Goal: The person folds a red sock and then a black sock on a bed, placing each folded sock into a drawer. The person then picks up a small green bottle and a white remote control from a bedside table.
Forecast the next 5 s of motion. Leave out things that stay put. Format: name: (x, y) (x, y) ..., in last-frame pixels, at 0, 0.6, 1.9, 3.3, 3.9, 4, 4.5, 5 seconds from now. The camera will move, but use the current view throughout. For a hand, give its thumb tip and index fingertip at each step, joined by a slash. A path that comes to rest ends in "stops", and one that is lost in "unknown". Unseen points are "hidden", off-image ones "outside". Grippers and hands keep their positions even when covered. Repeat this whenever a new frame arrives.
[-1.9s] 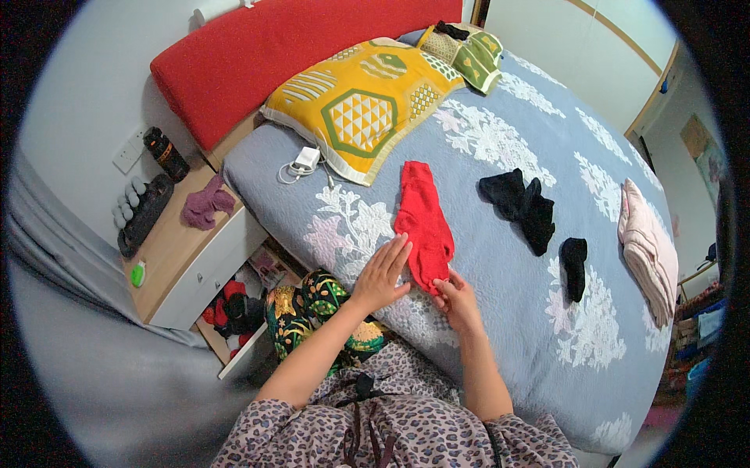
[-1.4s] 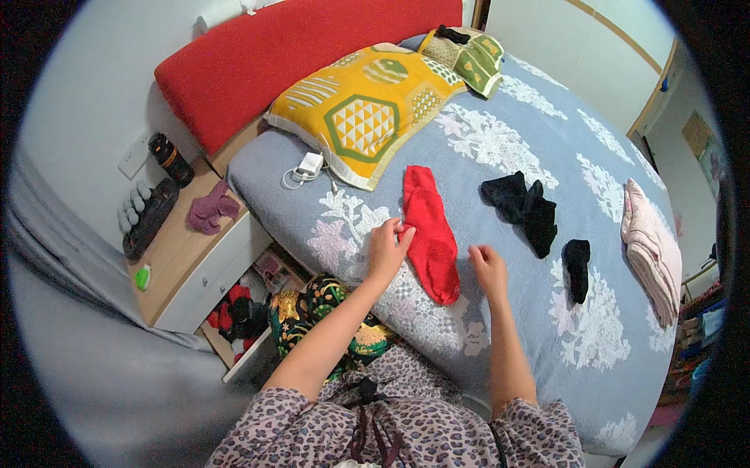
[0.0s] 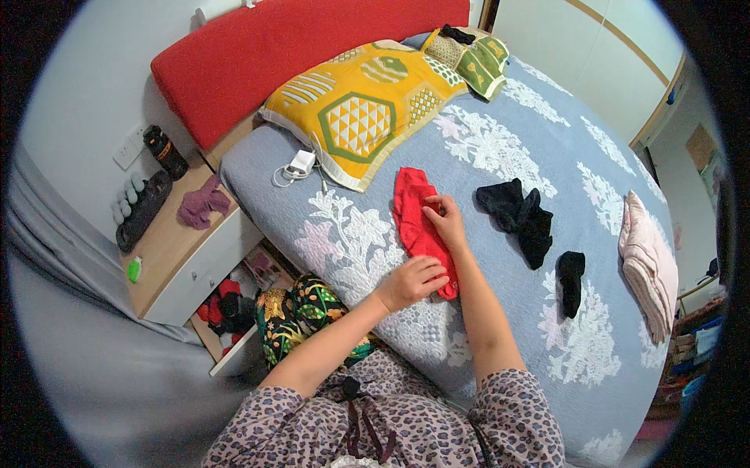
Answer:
red socks: (421, 228) (419, 220) (418, 221) (414, 253) (414, 259) (414, 259) (411, 272) (402, 281)
left hand: (432, 285)/(445, 275) (423, 262)/(420, 253) (428, 271)/(421, 262) (412, 309)/(408, 295) (412, 310)/(418, 296) (412, 312)/(417, 295) (410, 320)/(411, 306) (403, 330)/(407, 318)
right hand: (429, 208)/(430, 200) (443, 272)/(442, 262) (440, 271)/(442, 261) (433, 311)/(434, 296) (434, 298)/(436, 289) (435, 297)/(436, 287) (426, 324)/(425, 306) (424, 318)/(428, 306)

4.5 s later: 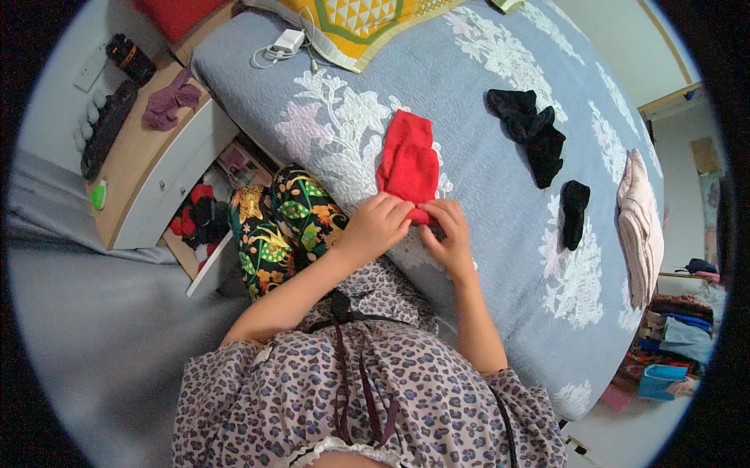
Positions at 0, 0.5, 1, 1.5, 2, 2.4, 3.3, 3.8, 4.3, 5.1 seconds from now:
red socks: (410, 166) (399, 177) (399, 171) (405, 167) (399, 166) (400, 174) (395, 171) (396, 171) (353, 185) (301, 257)
left hand: (407, 222)/(409, 205) (399, 234)/(405, 219) (397, 214)/(401, 197) (398, 174)/(404, 153) (397, 166)/(396, 126) (391, 184)/(389, 171) (390, 196)/(380, 183) (386, 195)/(377, 188) (314, 172)/(314, 167) (249, 249)/(256, 245)
right hand: (424, 228)/(425, 206) (422, 221)/(427, 207) (418, 220)/(420, 197) (416, 177)/(432, 165) (414, 173)/(432, 177) (406, 181)/(424, 171) (398, 189)/(414, 149) (399, 190)/(411, 154) (345, 198)/(346, 167) (275, 259)/(267, 256)

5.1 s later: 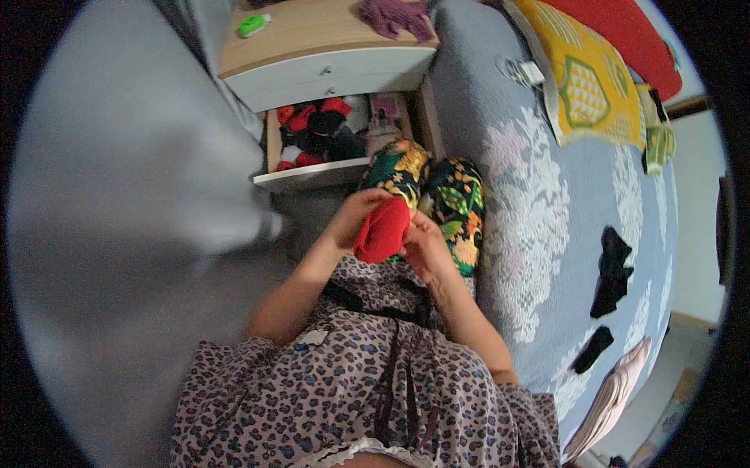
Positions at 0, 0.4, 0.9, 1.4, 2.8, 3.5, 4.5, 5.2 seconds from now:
red socks: (382, 229) (380, 229) (335, 108) (335, 108) (335, 108) (335, 108) (335, 108) hidden
black sock: (595, 350) (595, 350) (595, 350) (595, 350) (595, 350) (602, 331) (567, 237) (574, 239)
black sock: (609, 290) (609, 290) (609, 290) (609, 290) (552, 232) (548, 242) (553, 210) (558, 207)
dark grey socks: (614, 252) (614, 252) (614, 252) (614, 252) (577, 203) (574, 215) (614, 256) (614, 256)
left hand: (387, 196)/(394, 198) (376, 220)/(380, 194) (332, 141)/(311, 128) (536, 254)/(549, 240) (553, 207)/(554, 203) (552, 214)/(552, 207) (543, 171)/(547, 168) (534, 146)/(557, 154)
right hand: (405, 224)/(401, 215) (401, 240)/(394, 217) (394, 298)/(395, 295) (396, 293)/(393, 294) (594, 235)/(587, 226) (604, 332)/(612, 328) (557, 259)/(561, 242) (561, 275)/(569, 248)

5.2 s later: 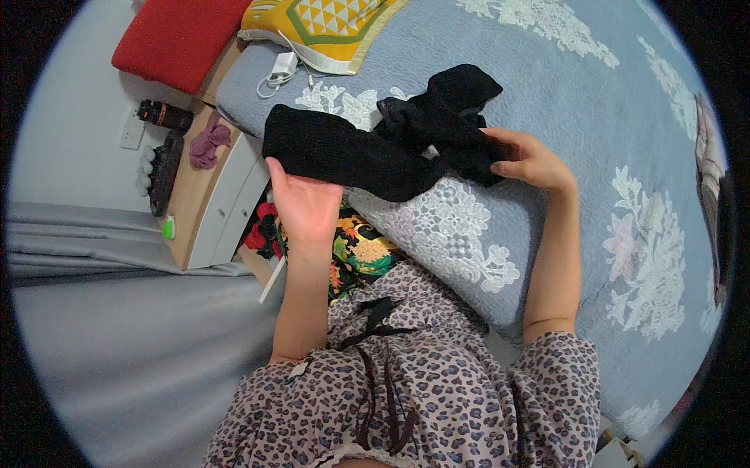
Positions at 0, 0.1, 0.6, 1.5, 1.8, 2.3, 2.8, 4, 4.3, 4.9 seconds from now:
black sock: (461, 123) (458, 123) (457, 120) (420, 129) (398, 127) (289, 169) (338, 188) (372, 188) (405, 184) (420, 164)
black sock: (349, 154) (354, 158) (379, 172) (448, 209) stops
left hand: (272, 155)/(296, 126) (273, 155)/(296, 126) (319, 140)/(354, 102) (355, 100)/(374, 81) (320, 99)/(326, 67) (223, 128)/(224, 143) (235, 142)/(232, 162) (335, 147)/(331, 159) (362, 151)/(371, 134) (380, 171)/(382, 145)
right hand: (491, 170)/(473, 133) (489, 165)/(473, 130) (463, 152)/(458, 120) (505, 192)/(477, 149) (519, 157)/(508, 135) (506, 138)/(505, 140) (442, 154)/(416, 134) (446, 181)/(431, 164) (436, 180)/(437, 187) (471, 148)/(440, 133)

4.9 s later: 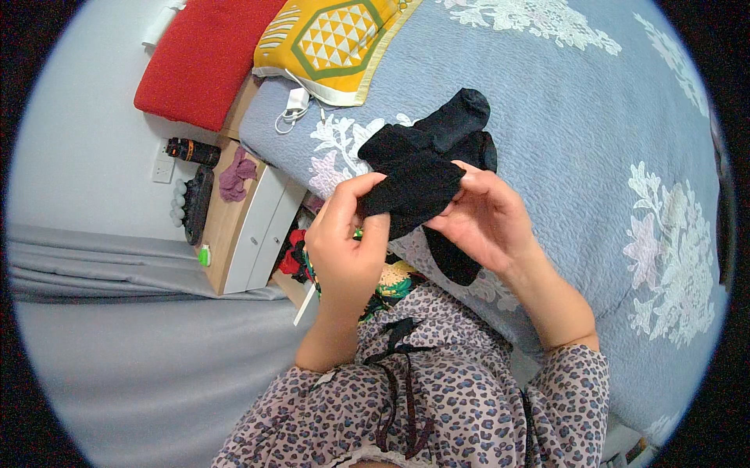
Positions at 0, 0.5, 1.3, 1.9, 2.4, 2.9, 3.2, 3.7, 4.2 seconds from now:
black sock: (410, 195) (421, 215) (411, 220) (530, 136) (514, 175) (490, 227) (398, 150) (411, 158) (435, 205)
black sock: (452, 255) (452, 255) (452, 255) (452, 255) (433, 202) (421, 197) (428, 234) (429, 231) (435, 260)
left hand: (376, 204)/(375, 181) (352, 171)/(381, 171) (379, 200)/(386, 193) (379, 198)/(359, 196) (370, 159)/(359, 150) (373, 176)/(358, 161) (374, 171)/(375, 148) (393, 184)/(379, 156) (408, 196)/(398, 174)
right hand: (460, 173)/(430, 161) (463, 172)/(443, 172) (452, 218)/(436, 199) (581, 143)/(584, 131) (528, 179)/(500, 155) (494, 235)/(460, 224) (461, 218)/(424, 143) (428, 196)/(436, 153) (444, 187)/(452, 173)

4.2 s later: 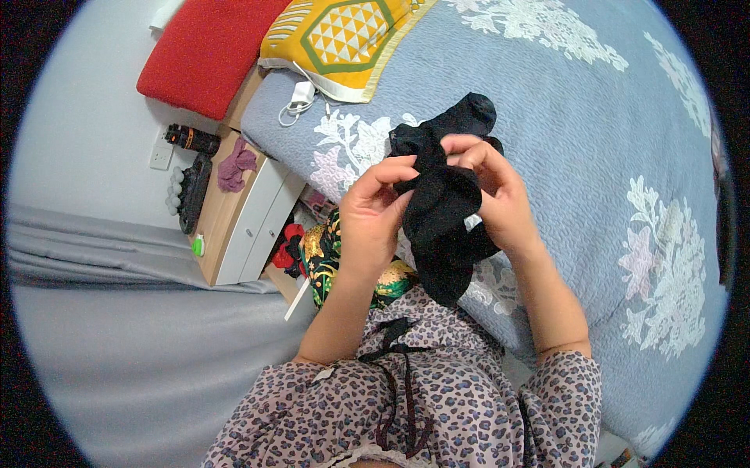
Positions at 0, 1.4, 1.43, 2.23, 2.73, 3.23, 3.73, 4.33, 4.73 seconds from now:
black sock: (443, 205) (341, 173) (343, 177) (350, 193) (295, 181) (405, 177) (406, 166) (392, 167) (353, 177)
black sock: (441, 260) (328, 212) (329, 215) (329, 248) (330, 225) (390, 198) (401, 192) (385, 203) (346, 207)
dark grey socks: (465, 122) (465, 122) (465, 122) (465, 122) (465, 122) (465, 122) (465, 122) (425, 147) (446, 145)
left hand: (417, 195)/(409, 172) (277, 163)/(292, 164) (279, 162)/(291, 172) (246, 228)/(273, 233) (242, 159)/(259, 142) (375, 149)/(368, 140) (387, 143)/(379, 138) (339, 148)/(354, 150) (350, 145)/(355, 133)
right hand: (453, 188)/(462, 175) (422, 280)/(393, 249) (418, 288)/(388, 258) (428, 248)/(427, 231) (415, 232)/(416, 223) (450, 226)/(449, 193) (447, 248)/(408, 213) (412, 172)/(371, 145) (380, 277)/(350, 268)

